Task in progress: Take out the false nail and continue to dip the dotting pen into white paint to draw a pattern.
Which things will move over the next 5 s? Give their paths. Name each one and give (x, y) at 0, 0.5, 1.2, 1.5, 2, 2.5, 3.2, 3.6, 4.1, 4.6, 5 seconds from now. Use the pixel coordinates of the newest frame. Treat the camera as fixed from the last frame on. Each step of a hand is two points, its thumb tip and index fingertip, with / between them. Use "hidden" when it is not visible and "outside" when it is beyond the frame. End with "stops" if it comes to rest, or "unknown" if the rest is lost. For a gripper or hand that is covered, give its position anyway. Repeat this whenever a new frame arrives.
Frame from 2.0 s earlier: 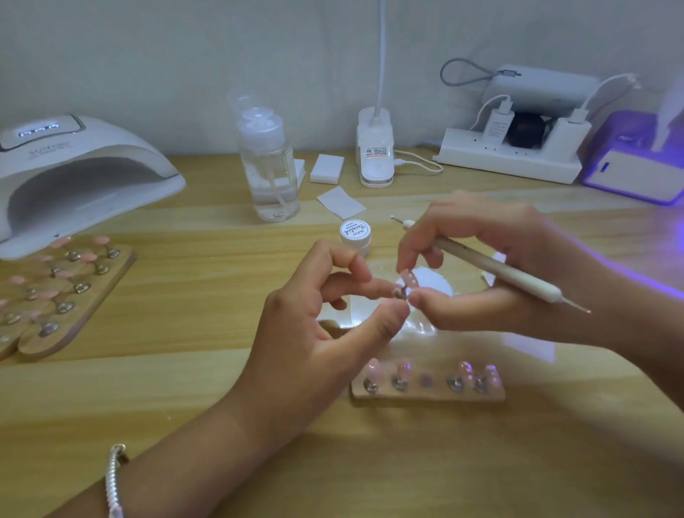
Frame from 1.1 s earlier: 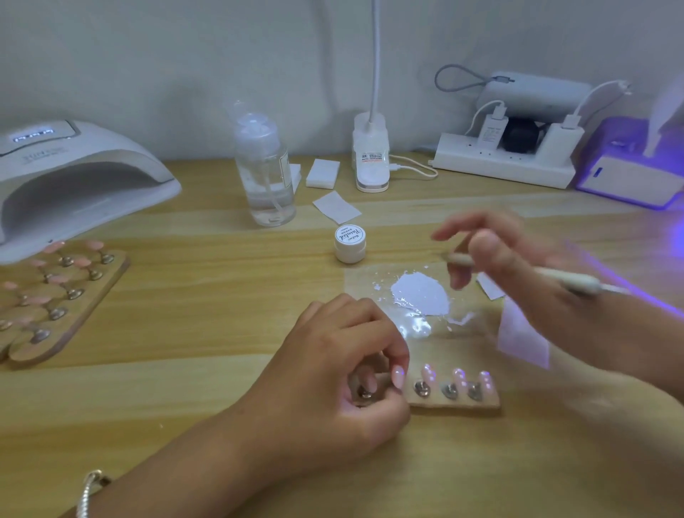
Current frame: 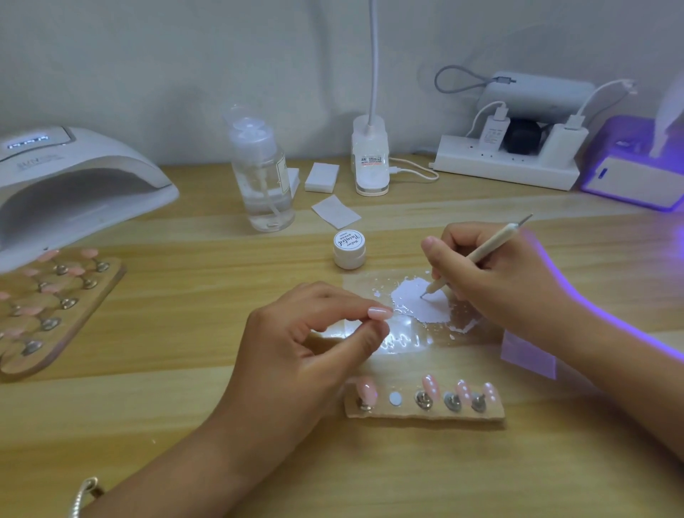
white dotting pen: (479, 254) (479, 257) (531, 241) (516, 269) (510, 274) (510, 273) (536, 228) (477, 240) (512, 222) (518, 271) (511, 276)
small pink false nail on metal stand: (379, 313) (369, 301) (385, 313) (394, 321) (397, 326) (398, 327) (396, 324) (385, 314) (390, 318) (396, 324) (396, 324)
left hand: (388, 324)/(396, 317) (369, 307)/(385, 317) (387, 318)/(402, 323) (390, 326)/(410, 324) (396, 327)/(416, 332) (395, 330)/(417, 335) (394, 328)/(412, 329) (388, 312)/(401, 314) (397, 321)/(409, 324) (392, 329)/(410, 333) (392, 328)/(413, 329)
right hand: (428, 238)/(449, 278) (427, 240)/(450, 280) (427, 214)/(427, 262) (406, 246)/(429, 299) (403, 250)/(430, 305) (398, 256)/(420, 306) (447, 187)/(479, 250) (421, 229)/(438, 277) (444, 187)/(429, 242) (418, 244)/(427, 306) (408, 253)/(417, 310)

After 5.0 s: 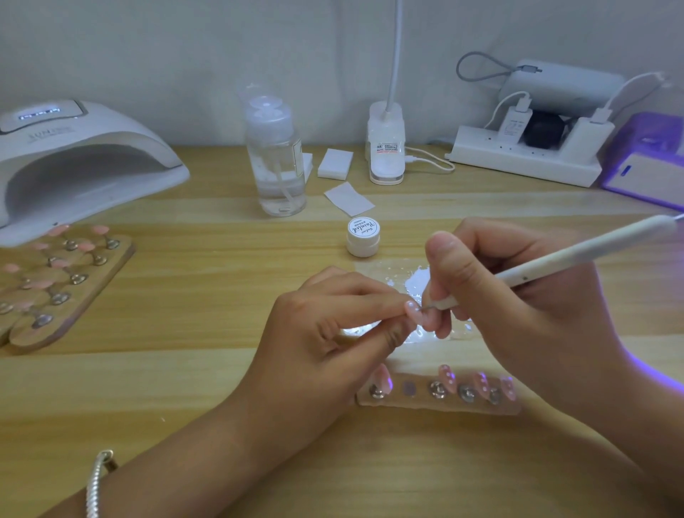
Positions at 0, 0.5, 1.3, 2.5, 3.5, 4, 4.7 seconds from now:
white dotting pen: (545, 265) (543, 263) (543, 260) (496, 240) (524, 232) (544, 261) (537, 264)
small pink false nail on metal stand: (415, 312) (414, 312) (415, 312) (391, 298) (397, 301) (408, 306) (409, 306)
left hand: (409, 316)/(431, 318) (411, 316)/(430, 317) (408, 317)/(430, 317) (390, 306)/(407, 306) (394, 308)/(408, 309) (408, 312)/(423, 311) (406, 312)/(423, 308)
right hand: (435, 238)/(439, 298) (426, 240)/(438, 301) (434, 236)/(440, 298) (443, 223)/(447, 272) (454, 212)/(459, 260) (451, 231)/(451, 288) (436, 236)/(441, 295)

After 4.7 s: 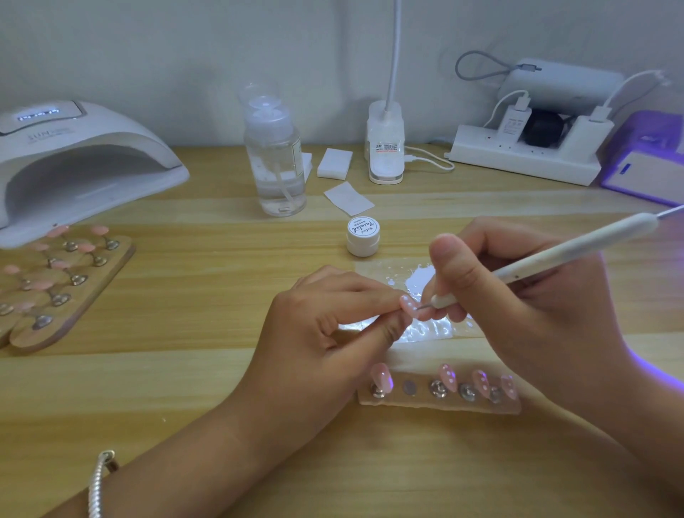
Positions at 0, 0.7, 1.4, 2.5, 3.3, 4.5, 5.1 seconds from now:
white dotting pen: (537, 263) (540, 257) (564, 225) (539, 245) (541, 246) (513, 251) (517, 248)
small pink false nail on metal stand: (409, 305) (409, 304) (417, 323) (427, 378) (423, 382) (411, 377) (410, 379)
left hand: (406, 311)/(423, 307) (405, 309)/(419, 308) (417, 330)/(421, 334) (416, 379)/(424, 380) (423, 391)/(421, 387) (422, 387)/(415, 382) (445, 408)/(432, 336)
right hand: (436, 235)/(441, 294) (448, 232)/(448, 291) (492, 188)/(488, 246) (474, 224)/(504, 277) (475, 225)/(501, 278) (464, 221)/(475, 277) (469, 219)/(476, 275)

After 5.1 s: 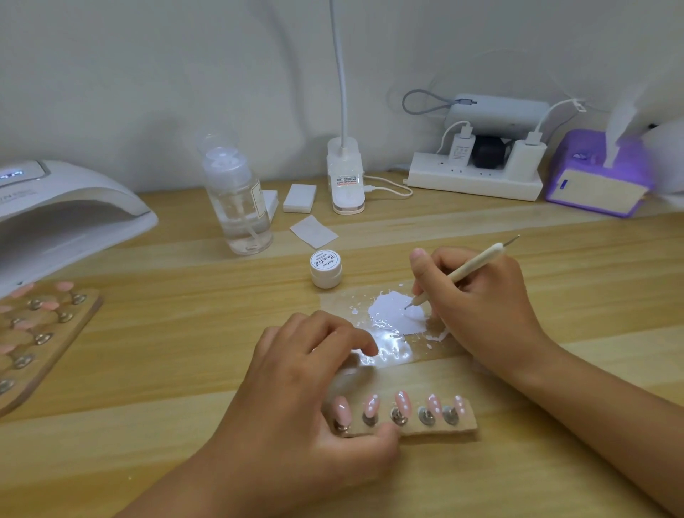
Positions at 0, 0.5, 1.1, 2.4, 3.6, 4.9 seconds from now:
white dotting pen: (463, 271) (501, 233) (484, 257) (444, 276) (444, 275) (480, 234)
left hand: (402, 435)/(388, 364) (404, 440)/(389, 365) (399, 450)/(386, 369) (402, 452)/(388, 370) (401, 449)/(387, 372) (407, 456)/(386, 363)
right hand: (417, 248)/(431, 298) (452, 211)/(460, 261) (441, 229)/(450, 278) (399, 257)/(418, 295) (399, 263)/(418, 295) (437, 201)/(431, 248)

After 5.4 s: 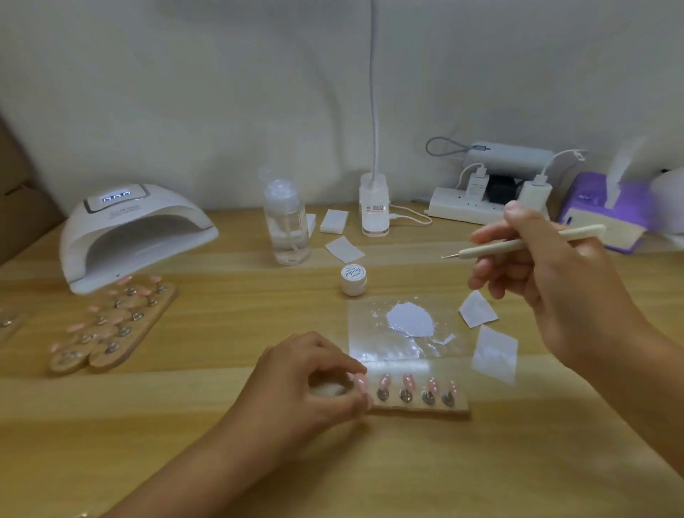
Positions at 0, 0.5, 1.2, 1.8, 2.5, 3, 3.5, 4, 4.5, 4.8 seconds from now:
white dotting pen: (526, 244) (565, 373) (542, 421) (533, 409) (534, 405) (561, 389) (484, 274) (432, 272) (524, 305) (535, 404)
large pink false nail on metal stand: (360, 385) (384, 402) (429, 449) (428, 448) (427, 450) (423, 447) (420, 440) (410, 430) stops
left hand: (382, 399)/(377, 373) (396, 418)/(396, 418) (436, 466)/(442, 461) (436, 461)/(444, 458) (438, 460)/(450, 460) (436, 459)/(440, 456) (434, 453)/(438, 449) (423, 434)/(432, 432) (420, 430)/(427, 440) (422, 435)/(433, 442)
right hand: (508, 200)/(475, 238) (502, 311)/(473, 356) (439, 373)/(477, 441) (429, 369)/(461, 433) (427, 371)/(461, 434) (471, 337)/(503, 397) (434, 251)/(446, 297) (405, 273)/(419, 298) (429, 293)/(447, 340) (440, 362)/(453, 413)

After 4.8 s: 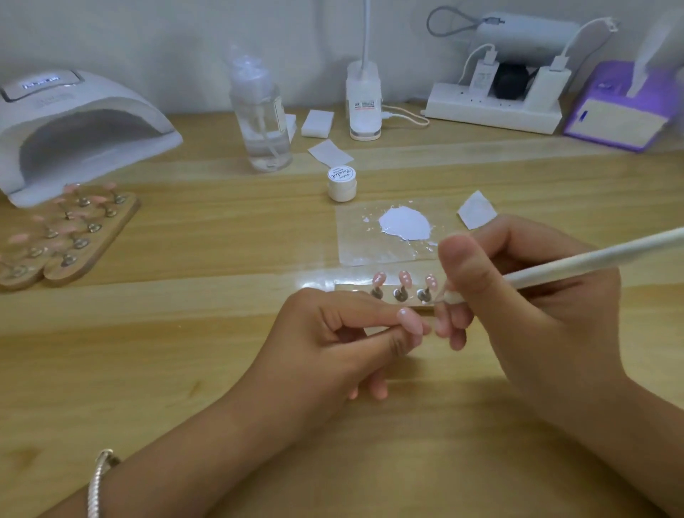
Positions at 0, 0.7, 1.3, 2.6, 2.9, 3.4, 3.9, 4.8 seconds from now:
white dotting pen: (566, 267) (529, 267) (521, 266) (517, 116) (427, 165) (461, 135) (560, 262) (528, 292)
right hand: (451, 230)/(461, 292) (428, 250)/(445, 310) (426, 252)/(448, 311) (463, 88)/(452, 161) (390, 160)/(411, 195) (420, 123)/(427, 171) (460, 220)/(471, 284) (436, 259)/(441, 314)

